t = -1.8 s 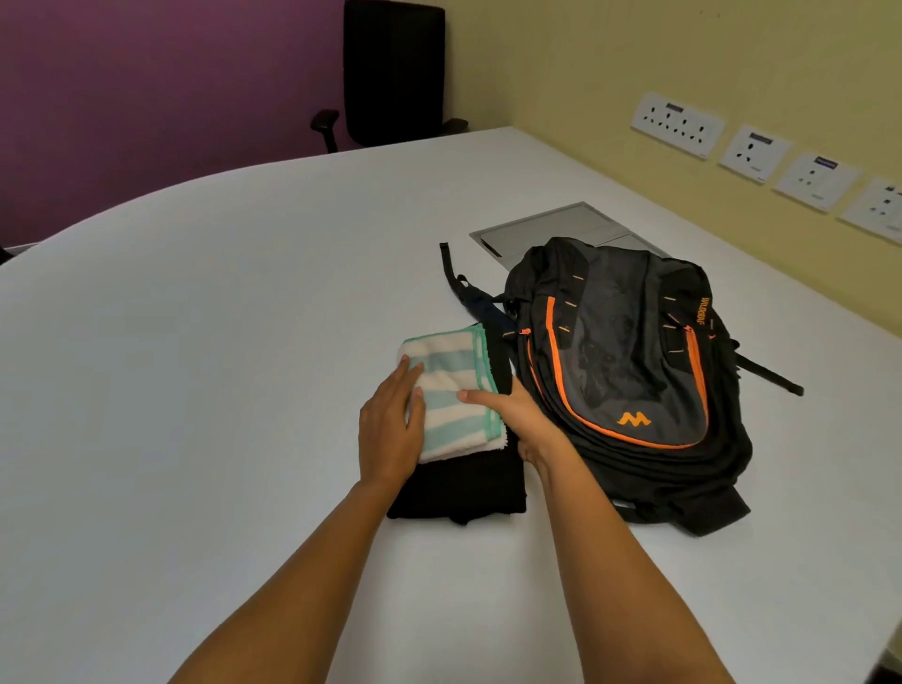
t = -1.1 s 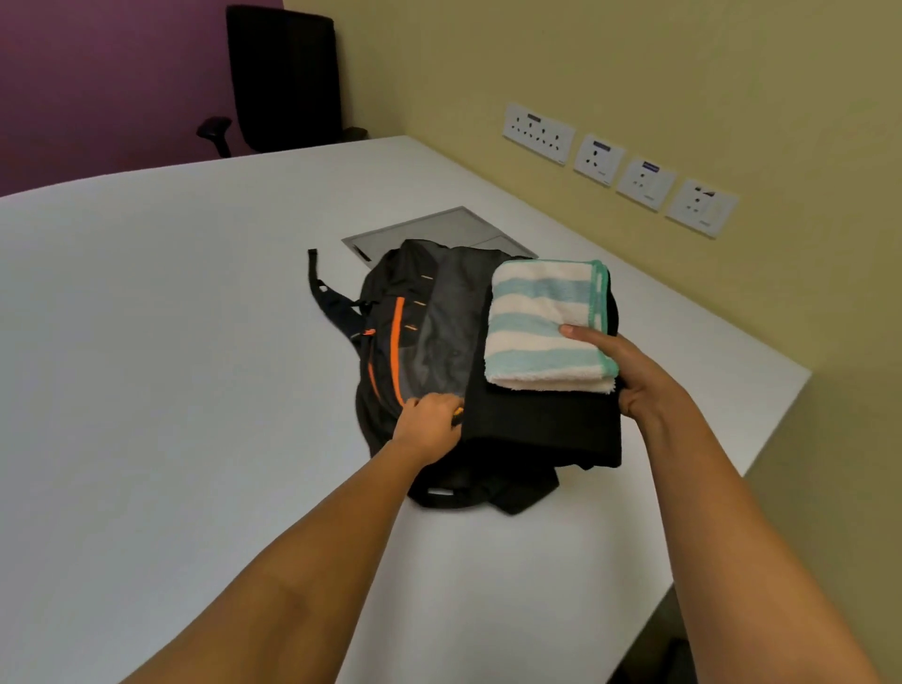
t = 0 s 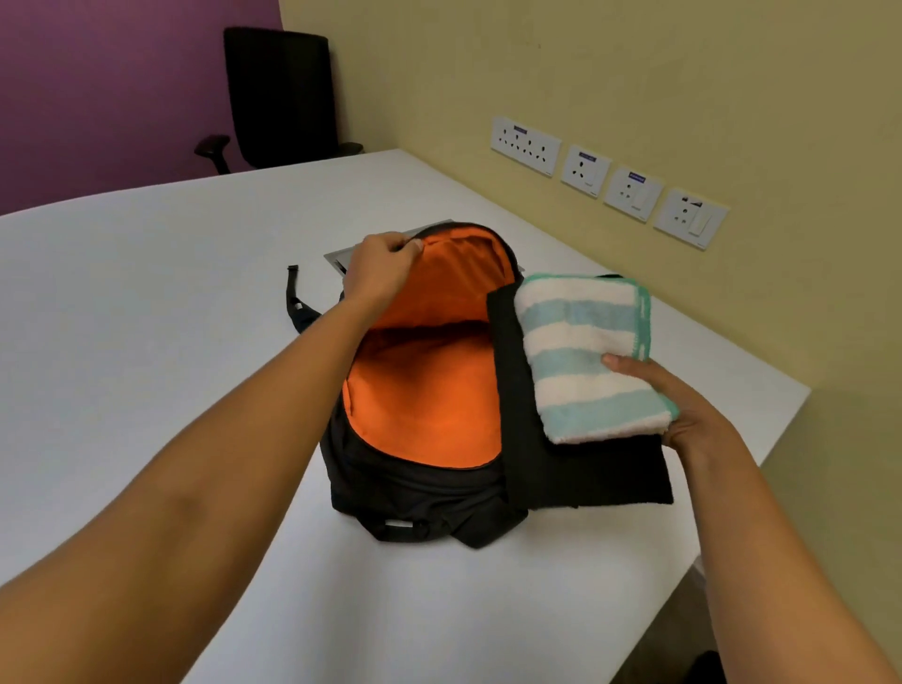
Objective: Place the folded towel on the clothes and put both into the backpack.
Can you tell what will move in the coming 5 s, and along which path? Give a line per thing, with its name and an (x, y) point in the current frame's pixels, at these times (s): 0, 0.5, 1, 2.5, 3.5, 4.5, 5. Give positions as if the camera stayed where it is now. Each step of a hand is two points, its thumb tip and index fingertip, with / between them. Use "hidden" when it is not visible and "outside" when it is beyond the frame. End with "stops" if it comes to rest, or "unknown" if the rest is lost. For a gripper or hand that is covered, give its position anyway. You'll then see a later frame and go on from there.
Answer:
stack of striped towel and folded black clothes: (584, 388) (457, 363) (448, 343) (440, 350) hidden hidden hidden
black and orange backpack: (427, 388) (435, 383) (438, 337) (449, 353) (454, 391) stops
left hand: (421, 235)/(426, 245) (435, 193)/(440, 198) (431, 134)/(438, 145) (445, 194)/(455, 199) (418, 387)/(428, 384) (343, 361)/(344, 352) (338, 357)/(339, 353)
right hand: (610, 376)/(577, 356) (469, 339)/(462, 326) (449, 324)/(452, 333) (431, 339)/(433, 315) (430, 336)/(439, 313) (402, 343)/(411, 319) (404, 345)/(413, 318)

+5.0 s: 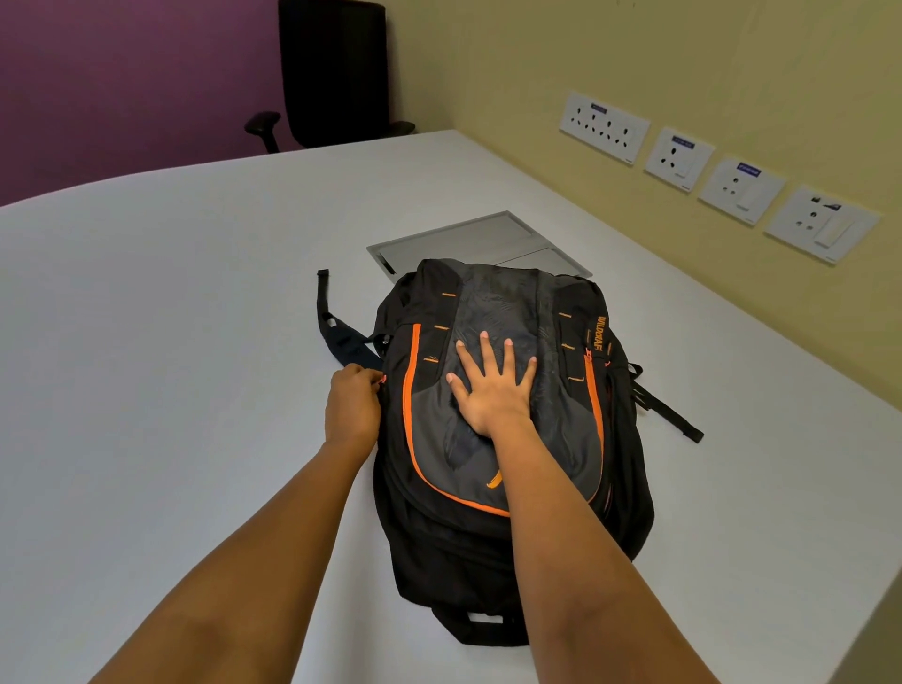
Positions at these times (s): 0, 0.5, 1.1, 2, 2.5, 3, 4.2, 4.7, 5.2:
black and orange backpack: (507, 437) (506, 432) (508, 429) (504, 439) (501, 447) (491, 444) (502, 450) (502, 449) (488, 446)
left hand: (372, 380)/(374, 373) (369, 410)/(365, 407) (371, 451)/(367, 437) (375, 476)/(378, 481) (394, 463)/(383, 478) (368, 461)/(365, 461) (599, 528)/(590, 508) (596, 541)/(591, 526) (601, 504)/(596, 454)
right hand: (451, 371)/(462, 337) (445, 375)/(459, 341) (419, 434)/(426, 389) (401, 495)/(401, 487) (395, 514)/(398, 494) (539, 556)/(543, 539) (643, 508)/(644, 489) (627, 419)/(628, 405) (623, 410)/(623, 396)

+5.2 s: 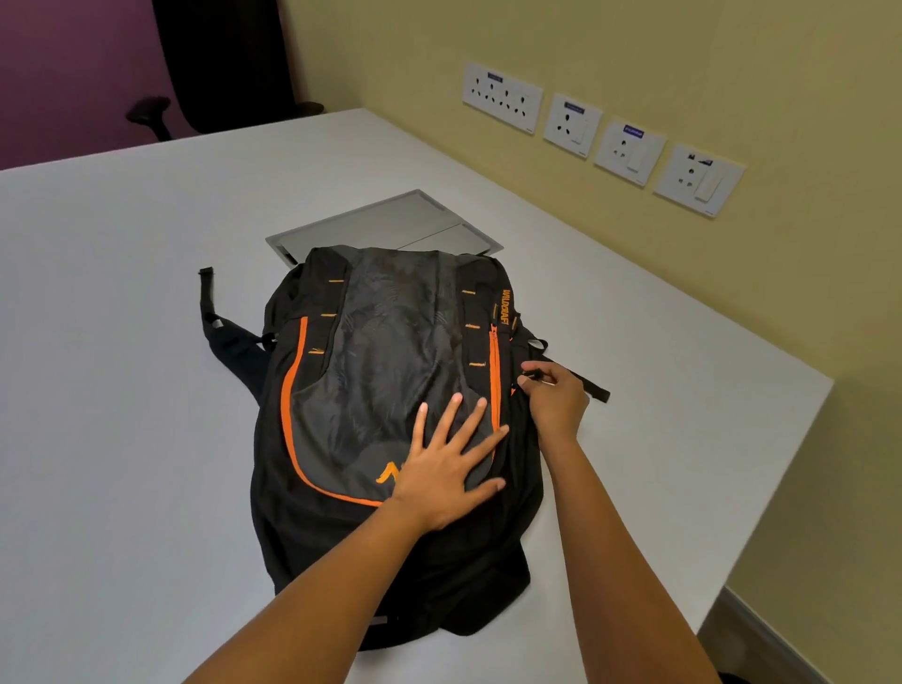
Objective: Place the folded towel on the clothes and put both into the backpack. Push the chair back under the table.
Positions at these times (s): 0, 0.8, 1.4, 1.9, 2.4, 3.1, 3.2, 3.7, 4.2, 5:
black and orange backpack: (395, 430) (396, 431) (404, 427) (445, 439) (571, 447) (608, 422) (620, 413) (643, 383) (645, 383) (650, 361)
left hand: (504, 472)/(501, 423) (483, 454)/(491, 422) (371, 401)/(333, 360) (439, 415)/(406, 365) (567, 421)/(557, 374) (608, 430)/(613, 384) (623, 417)/(627, 374) (644, 385)/(652, 347) unknown
right hand: (526, 376)/(525, 363) (486, 334)/(508, 316) (477, 404)/(500, 368) (554, 446)/(565, 396) (665, 497)/(695, 451) (647, 444)/(688, 419) (663, 433)/(702, 409) (691, 396)/(726, 372) (670, 449)/(704, 429) outside

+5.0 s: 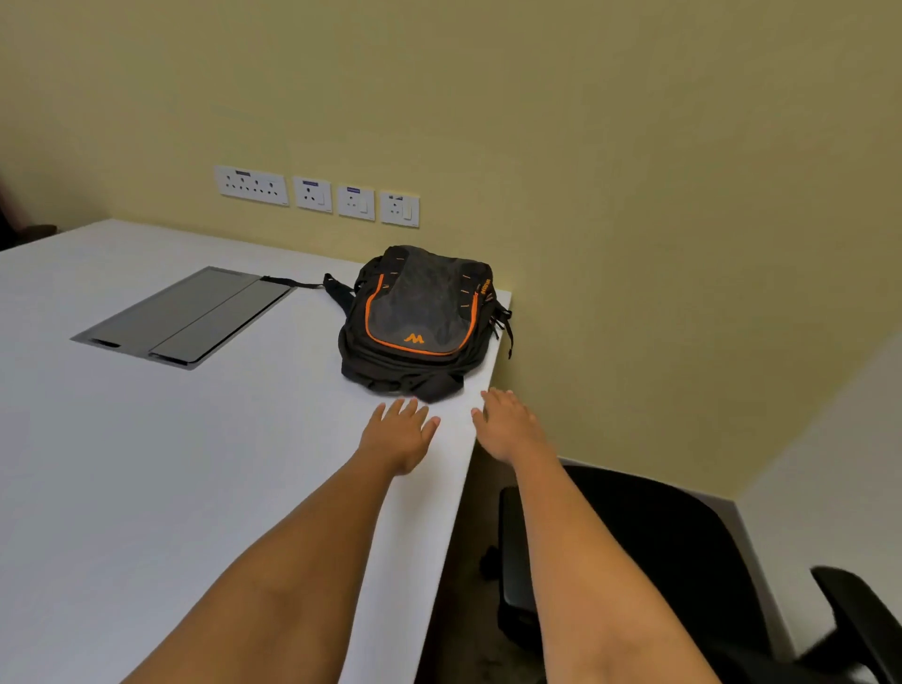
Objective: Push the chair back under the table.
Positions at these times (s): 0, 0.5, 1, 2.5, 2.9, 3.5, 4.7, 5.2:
black wheeled office chair: (669, 578) (669, 578) (669, 578) outside outside outside (765, 537) (737, 459)
left hand: (431, 418)/(423, 401) (594, 457)/(571, 427) outside outside unknown
right hand: (476, 407)/(486, 387) (674, 484)/(686, 449) outside outside unknown

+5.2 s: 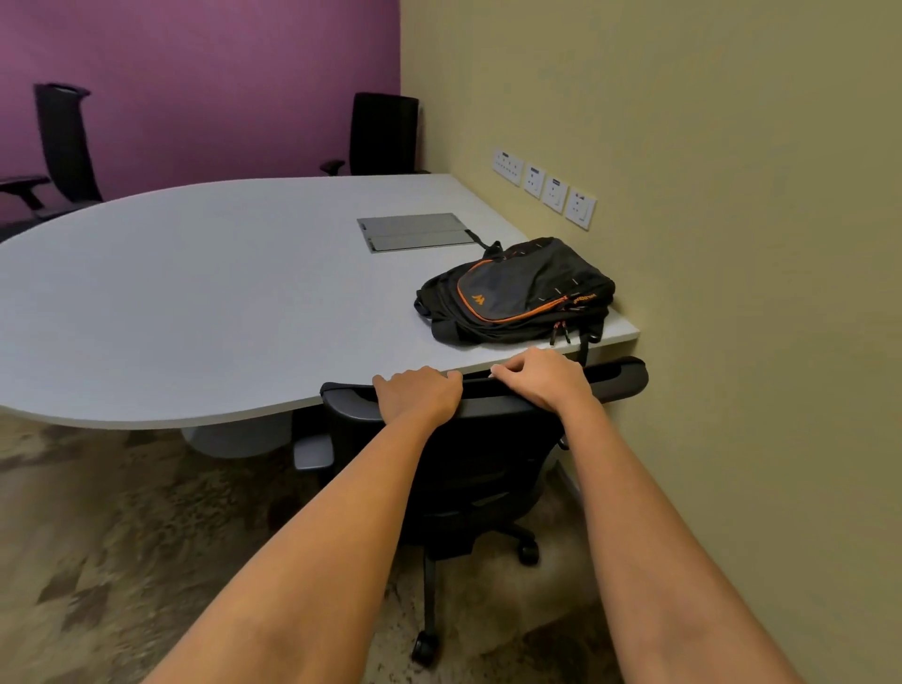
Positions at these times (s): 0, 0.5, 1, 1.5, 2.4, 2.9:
black wheeled office chair: (476, 463) (478, 431) (498, 394) (501, 373) (509, 376) (517, 384)
left hand: (444, 364)/(434, 399) (444, 340)/(434, 373) (458, 313)/(449, 341) (462, 297)/(451, 325) (465, 305)/(460, 324) (486, 348)/(464, 316)
right hand: (495, 363)/(495, 377) (493, 344)/(496, 366) (504, 311)/(500, 327) (502, 293)/(498, 307) (514, 298)/(506, 311) (533, 335)/(531, 306)

